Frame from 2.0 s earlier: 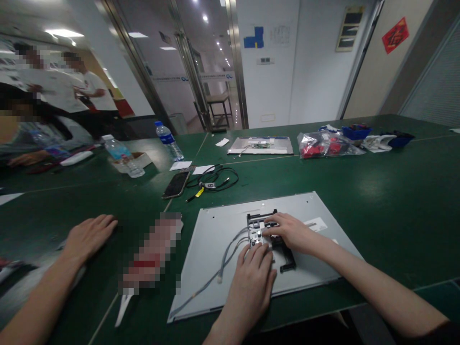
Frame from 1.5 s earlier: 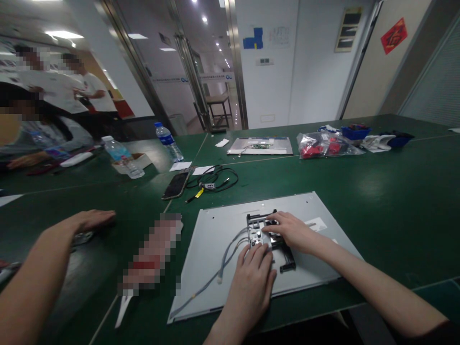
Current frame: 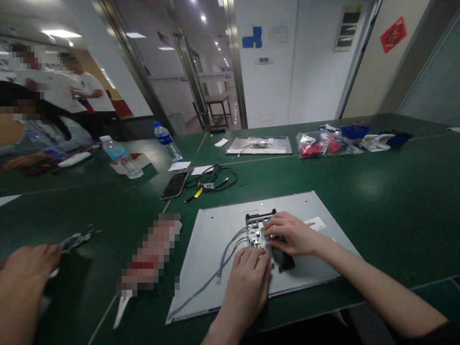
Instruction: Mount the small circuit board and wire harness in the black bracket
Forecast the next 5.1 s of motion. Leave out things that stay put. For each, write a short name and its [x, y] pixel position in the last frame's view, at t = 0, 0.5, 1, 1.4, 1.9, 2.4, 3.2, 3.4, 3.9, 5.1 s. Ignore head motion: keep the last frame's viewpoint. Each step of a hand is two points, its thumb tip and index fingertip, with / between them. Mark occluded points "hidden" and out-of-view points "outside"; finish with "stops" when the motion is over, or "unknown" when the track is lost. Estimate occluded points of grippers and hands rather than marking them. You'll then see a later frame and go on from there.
left hand: [268, 267]/[275, 261] [272, 270]/[278, 265] [272, 271]/[278, 265] [272, 271]/[278, 267] [272, 271]/[277, 265] [272, 273]/[278, 264] [271, 270]/[278, 264] [269, 268]/[274, 252] [271, 268]/[275, 250] [271, 268]/[276, 254]
right hand: [271, 244]/[266, 242] [271, 250]/[263, 241] [269, 251]/[259, 234] [268, 248]/[265, 240] [271, 253]/[265, 239] [269, 252]/[265, 235] [269, 251]/[261, 231] [270, 251]/[261, 231] [272, 252]/[261, 233] [270, 239]/[266, 239]

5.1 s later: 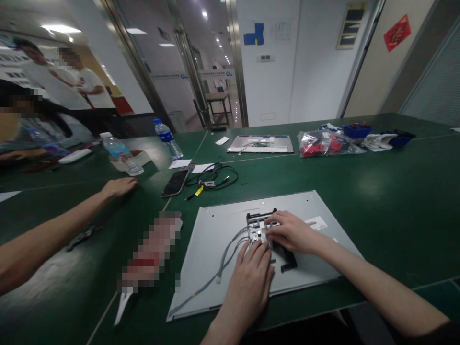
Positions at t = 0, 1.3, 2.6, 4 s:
right hand: [271, 238]/[267, 238] [270, 234]/[269, 237] [272, 228]/[273, 234] [273, 248]/[265, 236]

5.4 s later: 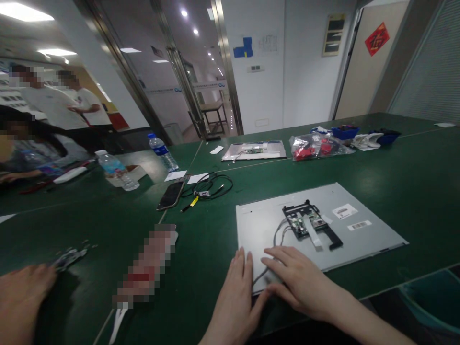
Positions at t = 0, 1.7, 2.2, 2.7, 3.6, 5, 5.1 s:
grey display panel with black bracket and circuit board: [305, 231] hidden [335, 240] [282, 258] [256, 260] stops
white flat ribbon cable: [312, 232] [312, 232] [312, 232] [312, 232] [312, 232] [247, 254] [247, 253]
left hand: [264, 289]/[253, 256] [286, 293]/[286, 262] [259, 288]/[260, 261] [245, 286]/[233, 256] [229, 270]/[210, 255] [257, 240]/[258, 241] [256, 237]/[257, 239]

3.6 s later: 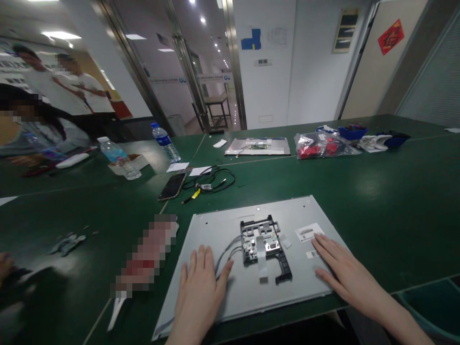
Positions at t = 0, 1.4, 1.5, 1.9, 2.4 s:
white flat ribbon cable: [262, 260] [261, 255] [262, 254] [262, 254] [269, 253]
left hand: [229, 265]/[210, 249] [259, 236]/[260, 237] [259, 233]/[259, 236] [258, 231]/[258, 234] [258, 228]/[257, 232]
right hand: [318, 273]/[312, 242] [268, 228]/[268, 229] [268, 231]/[266, 230] [264, 245]/[266, 246] [268, 245]/[269, 246]

